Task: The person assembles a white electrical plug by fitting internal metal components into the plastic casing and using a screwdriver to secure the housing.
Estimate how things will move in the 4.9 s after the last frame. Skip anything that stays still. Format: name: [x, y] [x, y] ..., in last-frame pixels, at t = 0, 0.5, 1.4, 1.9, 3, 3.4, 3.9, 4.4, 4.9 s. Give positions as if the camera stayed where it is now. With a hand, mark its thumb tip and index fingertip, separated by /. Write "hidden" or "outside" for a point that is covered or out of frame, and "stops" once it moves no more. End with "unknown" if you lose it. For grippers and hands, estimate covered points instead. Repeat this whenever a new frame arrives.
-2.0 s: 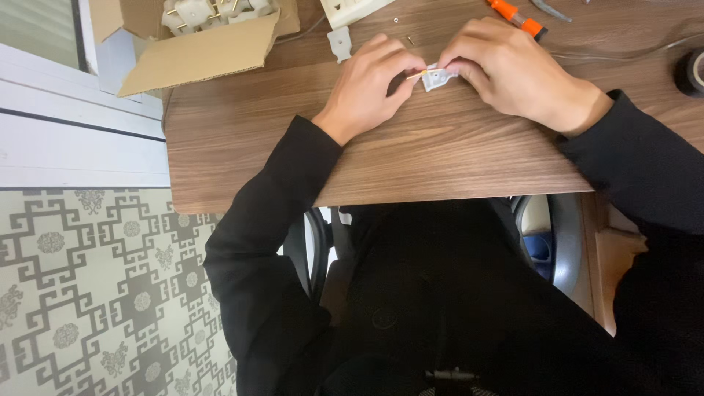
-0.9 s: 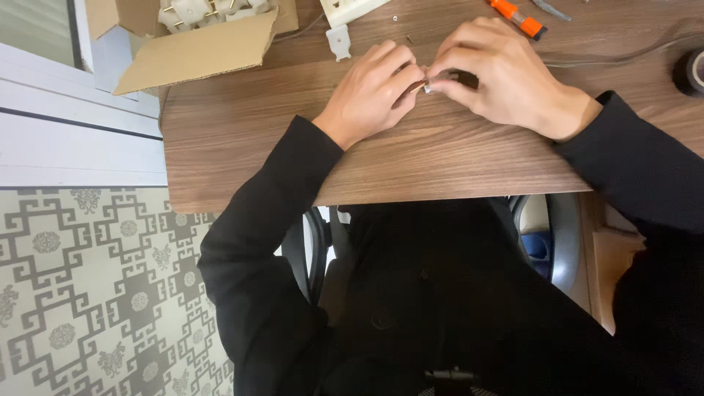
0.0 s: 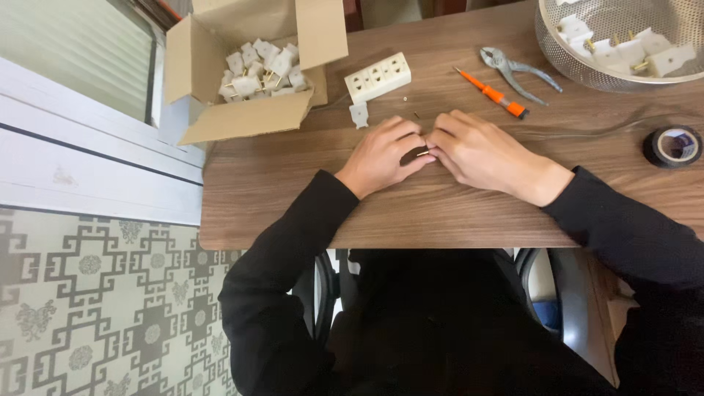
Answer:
left hand: [430, 160]/[420, 148] [431, 157]/[424, 148] [433, 152]/[434, 138] [430, 151]/[431, 139] [432, 148]/[431, 141] [432, 149]/[429, 145] [431, 155]/[429, 147] [433, 154]/[429, 145] [436, 153]/[424, 148]
right hand: [435, 152]/[441, 148] [437, 149]/[442, 154] [447, 157]/[446, 149] [454, 156]/[454, 143] [447, 152]/[444, 144] [431, 155]/[436, 146] [435, 151]/[439, 146] stops

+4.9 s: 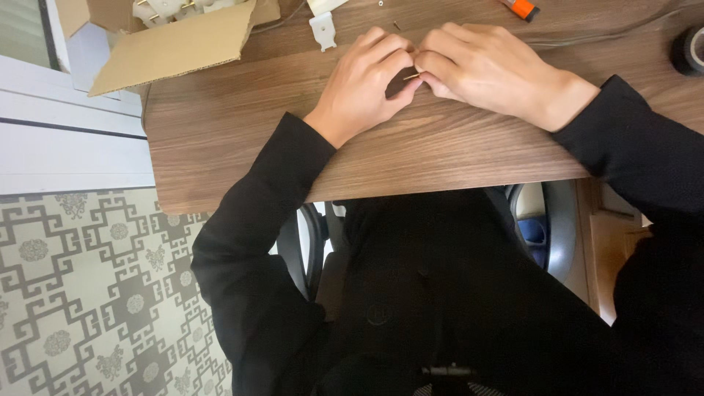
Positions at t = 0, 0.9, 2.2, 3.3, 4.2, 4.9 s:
left hand: [424, 75]/[408, 70] [413, 82]/[415, 64] [418, 79]/[419, 61] [407, 66]/[405, 74] [413, 67]/[413, 73] [413, 70]/[422, 69]
right hand: [424, 73]/[431, 65] [421, 78]/[431, 70] [430, 81]/[434, 76] [423, 75]/[426, 65] [425, 71]/[434, 67] [441, 79]/[424, 65]

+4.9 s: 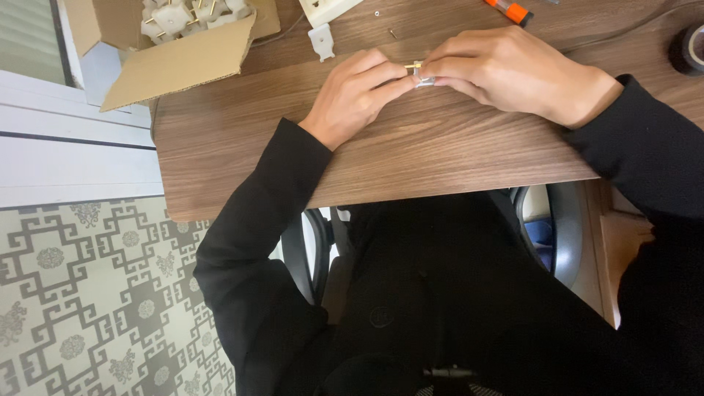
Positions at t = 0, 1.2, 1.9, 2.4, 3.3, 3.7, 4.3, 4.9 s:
left hand: [407, 77]/[417, 76] [410, 74]/[410, 79] [415, 87]/[410, 79] [412, 73]/[411, 75] [408, 67]/[405, 64] [407, 64]/[405, 63] [409, 72]/[406, 66] [420, 93]/[413, 68]
right hand: [436, 85]/[418, 71] [418, 71]/[428, 63] [418, 67]/[420, 64] [419, 71]/[417, 64] [421, 88]/[423, 60] [435, 88]/[428, 61] [449, 73]/[415, 67] [438, 80]/[424, 68]

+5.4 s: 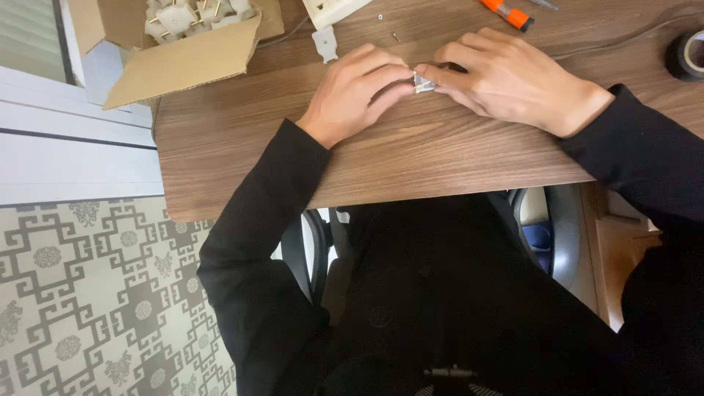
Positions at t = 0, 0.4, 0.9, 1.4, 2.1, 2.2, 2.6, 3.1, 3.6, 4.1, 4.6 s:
white plastic plug cover: [326, 44] [326, 44] [326, 44] [326, 44] [326, 44] [326, 44] [317, 48] [318, 53] [321, 63] [442, 67] [434, 82]
left hand: [412, 86]/[411, 77] [419, 96]/[416, 84] [407, 79]/[413, 79] [400, 87]/[417, 76] [408, 93]/[408, 91] [406, 90]/[410, 88] [404, 93]/[408, 92] [403, 93]/[408, 92] [411, 98]/[410, 97] [419, 98]/[411, 92] [422, 100]/[407, 96]
right hand: [438, 87]/[423, 68] [442, 84]/[422, 67] [439, 84]/[423, 70] [437, 86]/[425, 68] [434, 50]/[426, 41] [412, 21]/[405, 13] [330, 67]/[336, 52] [332, 70]/[326, 49] [335, 71]/[323, 56] [445, 77]/[441, 58] [437, 94]/[436, 81]

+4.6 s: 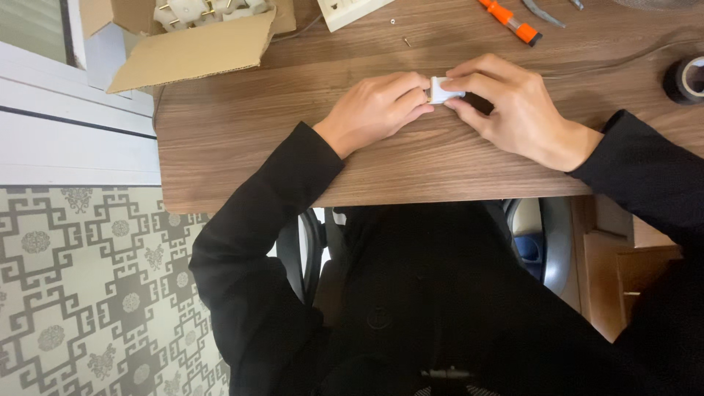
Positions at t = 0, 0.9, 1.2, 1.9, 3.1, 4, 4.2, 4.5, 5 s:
white wired plug body with brass pins: [442, 95] [436, 93] [437, 94] [430, 97] [452, 48] [448, 41] [448, 40] [451, 41] [454, 59]
white plastic plug cover: [444, 89] [438, 90] [439, 91] [430, 94] [456, 46] [452, 37] [453, 36] [454, 38] [458, 56]
left hand: [431, 106]/[417, 101] [433, 110]/[435, 63] [429, 108]/[437, 64] [427, 107]/[429, 84] [446, 65]/[433, 20] [447, 65]/[439, 28] [446, 66]/[443, 32] [442, 62]/[433, 10] [447, 74]/[447, 29]
right hand: [447, 101]/[447, 89] [443, 103]/[439, 90] [442, 105]/[439, 90] [445, 104]/[436, 90] [448, 56]/[449, 40] [460, 44]/[455, 35] [455, 47]/[456, 35] [448, 53]/[455, 36] [442, 75]/[461, 53]

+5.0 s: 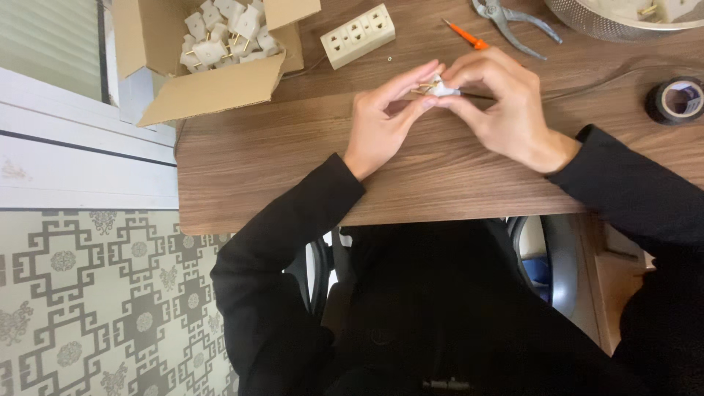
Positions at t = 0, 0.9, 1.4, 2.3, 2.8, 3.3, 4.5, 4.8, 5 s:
white wired plug body with brass pins: [442, 89] [444, 96] [443, 99] [446, 104] [448, 102] [445, 104] [441, 86] stops
white plastic plug cover: [444, 87] [448, 94] [447, 97] [450, 105] [452, 103] [447, 102] [446, 83] [444, 84] [440, 85]
left hand: [437, 102]/[434, 64] [425, 100]/[431, 93] [429, 101]/[429, 94] [441, 127]/[447, 100] [446, 121]/[446, 84] [436, 110]/[445, 91] [441, 102]/[437, 71] stops
right hand: [432, 103]/[447, 83] [445, 100]/[446, 84] [440, 99]/[437, 87] [454, 121]/[438, 111] [451, 114]/[447, 99] [441, 119]/[451, 96] [450, 90]/[443, 68] [449, 92]/[439, 64] [447, 98]/[437, 77]

